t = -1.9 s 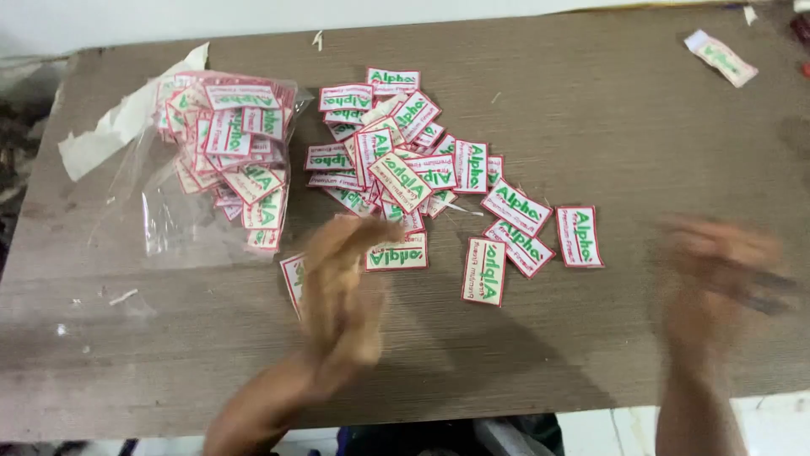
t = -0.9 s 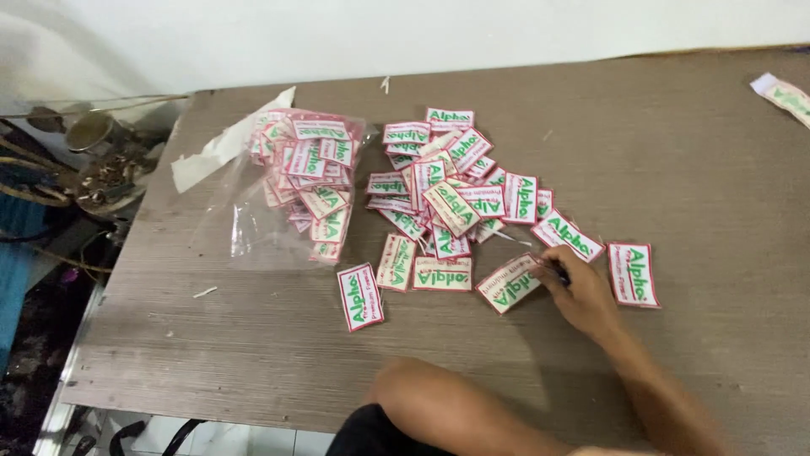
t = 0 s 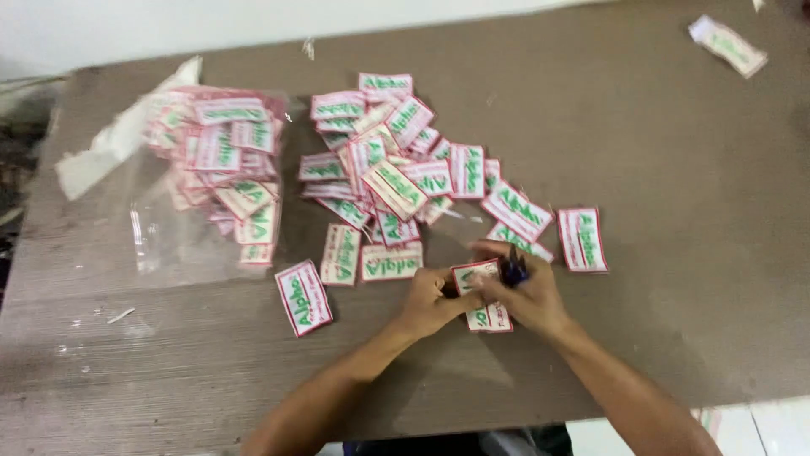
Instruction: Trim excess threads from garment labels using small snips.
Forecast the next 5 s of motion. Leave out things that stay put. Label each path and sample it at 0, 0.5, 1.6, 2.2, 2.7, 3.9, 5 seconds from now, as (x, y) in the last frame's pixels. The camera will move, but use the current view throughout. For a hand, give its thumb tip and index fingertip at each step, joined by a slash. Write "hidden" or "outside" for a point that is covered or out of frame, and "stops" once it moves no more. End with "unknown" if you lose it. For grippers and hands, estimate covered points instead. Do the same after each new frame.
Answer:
red-bordered Alpha garment label: (483, 296) (485, 287) (459, 272) (476, 286) (533, 228) (437, 268) (444, 271)
blue-handled thread snips: (513, 269) (528, 270) (520, 275) (508, 274) (599, 232) (507, 284) (496, 277)
left hand: (496, 294)/(475, 305) (488, 289)/(464, 315) (465, 273)/(475, 272) (482, 287)/(485, 283) (458, 266)/(465, 251) (455, 258)/(463, 265) (462, 262)/(467, 262)
right hand: (474, 279)/(481, 246) (500, 260)/(498, 258) (494, 269)/(510, 263) (475, 280)/(493, 262) (565, 213)/(562, 233) (490, 286)/(500, 271) (479, 277)/(495, 269)

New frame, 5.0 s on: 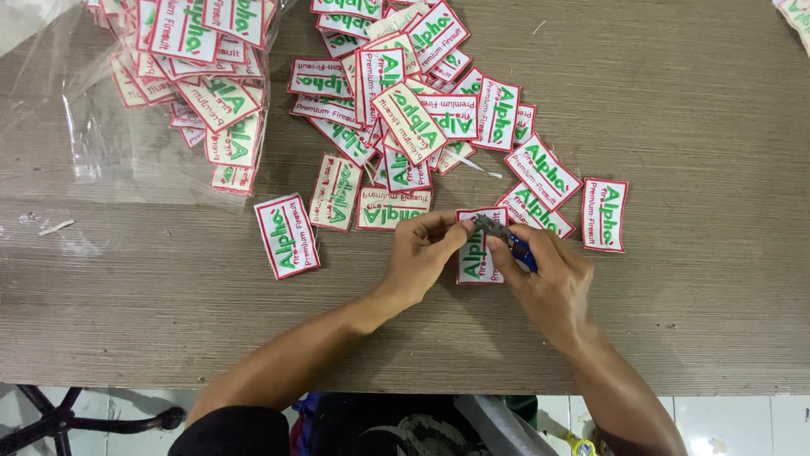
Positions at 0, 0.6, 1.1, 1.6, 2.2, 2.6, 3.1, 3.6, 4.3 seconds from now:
blue-handled thread snips: (510, 242) (517, 246) (520, 236) (517, 246) (522, 251) (529, 244) (509, 239) stops
left hand: (476, 220)/(480, 219) (475, 232)/(475, 199) (475, 231)/(466, 191) (475, 233)/(464, 189) (475, 241)/(457, 184) (470, 235)/(472, 213) (470, 217)/(470, 208) (472, 219)/(473, 213) (477, 223)/(477, 226)
right hand: (491, 239)/(510, 232) (495, 239)/(519, 226) (499, 237)/(525, 223) (496, 246)/(520, 238) (501, 241)/(518, 239) (500, 233)/(516, 227) (489, 238)/(507, 231) (488, 237)/(503, 234) (493, 238)/(510, 243)

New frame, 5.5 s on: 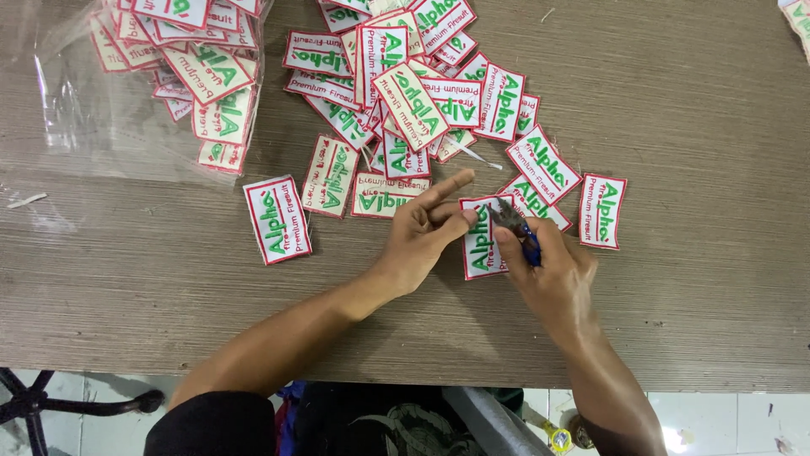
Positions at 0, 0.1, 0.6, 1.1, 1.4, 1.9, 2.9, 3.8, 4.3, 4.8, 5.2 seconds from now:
red-bordered Alpha garment label: (487, 237) (488, 237) (490, 232) (492, 235) (494, 237) (503, 210) (508, 223) (510, 219) (503, 208) (501, 199) (499, 200)
blue-handled thread snips: (523, 232) (523, 232) (514, 234) (520, 241) (535, 231) (552, 218) (528, 241) (525, 241) (536, 234) (531, 229) (526, 232)
left hand: (474, 216)/(471, 176) (473, 216)/(471, 179) (476, 219)/(468, 177) (480, 226)/(472, 180) (483, 220)/(479, 182) (492, 237)/(495, 216) (482, 240)/(485, 222) (481, 237)/(486, 223) (481, 228)/(483, 207) (486, 224)/(481, 197) (486, 224)/(482, 205)
right hand: (501, 229)/(520, 234) (504, 228)/(522, 234) (493, 231)/(509, 238) (507, 231)/(514, 246) (516, 220)/(518, 226) (529, 209)/(523, 222) (507, 237)/(531, 230) (503, 238)/(527, 228) (516, 230)/(540, 221) (511, 227)/(538, 219) (504, 228)/(534, 218)

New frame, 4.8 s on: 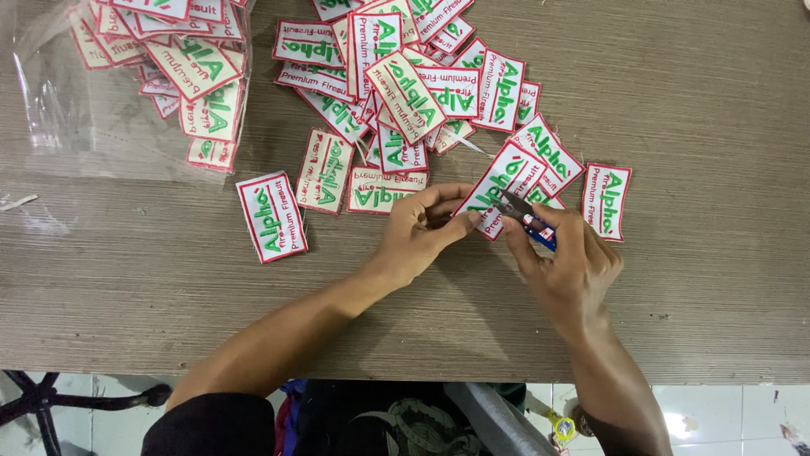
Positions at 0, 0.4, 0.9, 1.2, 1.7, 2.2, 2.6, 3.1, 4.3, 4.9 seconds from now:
left hand: (485, 217)/(480, 189) (485, 217)/(481, 197) (482, 213)/(480, 197) (485, 220)/(485, 209) (483, 210)/(487, 201) (487, 213)/(492, 210) stops

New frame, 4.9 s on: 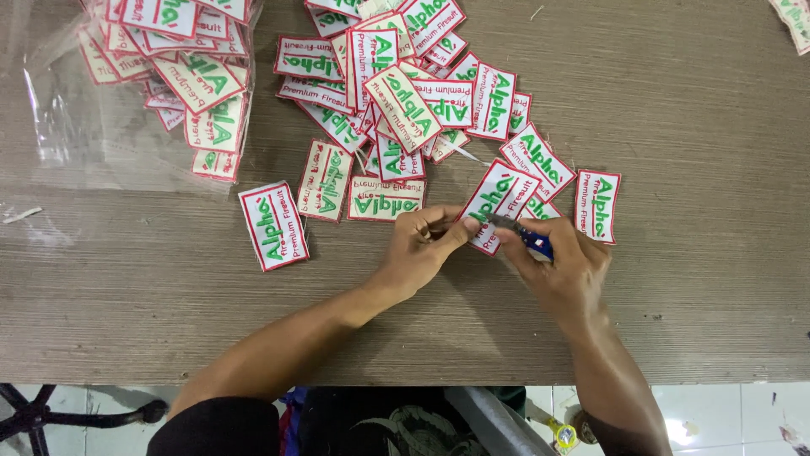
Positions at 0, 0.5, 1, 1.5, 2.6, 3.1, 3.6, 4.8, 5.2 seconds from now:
red-bordered Alpha garment label: (497, 206) (488, 191) (487, 188) (494, 201) (492, 202) (503, 212) (470, 202) (477, 207) (489, 212)
blue-handled thread snips: (525, 236) (528, 227) (529, 227) (523, 234) (517, 236) (556, 233) (528, 226) (534, 239) (539, 249)
left hand: (480, 220)/(483, 215) (474, 218)/(472, 199) (477, 222)/(472, 195) (480, 231)/(472, 199) (481, 229)/(475, 182) (493, 241)/(491, 215) (484, 224)/(479, 220) (482, 229)/(479, 225) (480, 230)/(488, 234)
right hand: (500, 230)/(527, 224) (507, 223)/(531, 211) (506, 221)/(533, 211) (499, 226)/(526, 214) (496, 230)/(521, 222) (522, 214)/(525, 235) (507, 226)/(531, 210) (507, 231)/(524, 224) (482, 240)/(514, 202)

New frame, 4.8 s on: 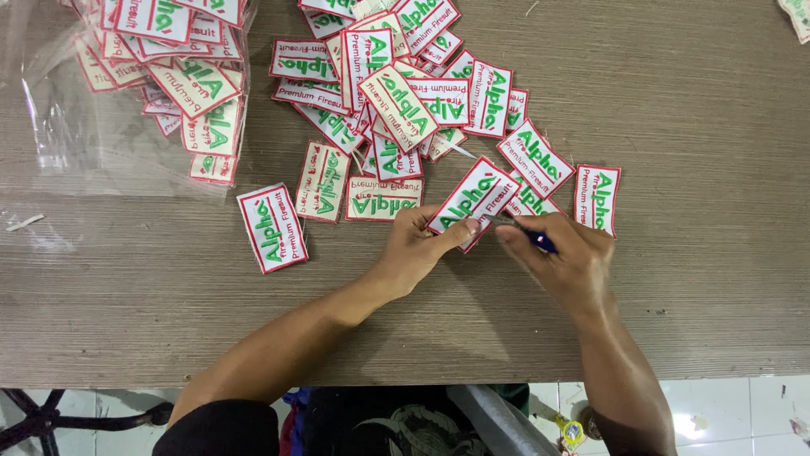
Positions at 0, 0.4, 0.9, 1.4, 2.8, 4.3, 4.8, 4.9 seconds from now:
red-bordered Alpha garment label: (473, 205) (486, 210) (485, 206) (468, 182) (458, 200) (480, 229) stops
blue-handled thread snips: (532, 236) (537, 245) (542, 221) (576, 216) (536, 218) hidden hidden hidden
left hand: (479, 226)/(476, 223) (477, 228)/(485, 232) (474, 228)/(491, 219) (468, 214)/(463, 194) (481, 234)/(468, 213) (486, 224)/(483, 213) stops
right hand: (505, 228)/(522, 221) (480, 237)/(510, 199) (505, 219)/(517, 205) (547, 210)/(528, 211) (519, 215)/(508, 221) (514, 217)/(502, 233) (504, 219)/(495, 232) (507, 220)/(496, 233)

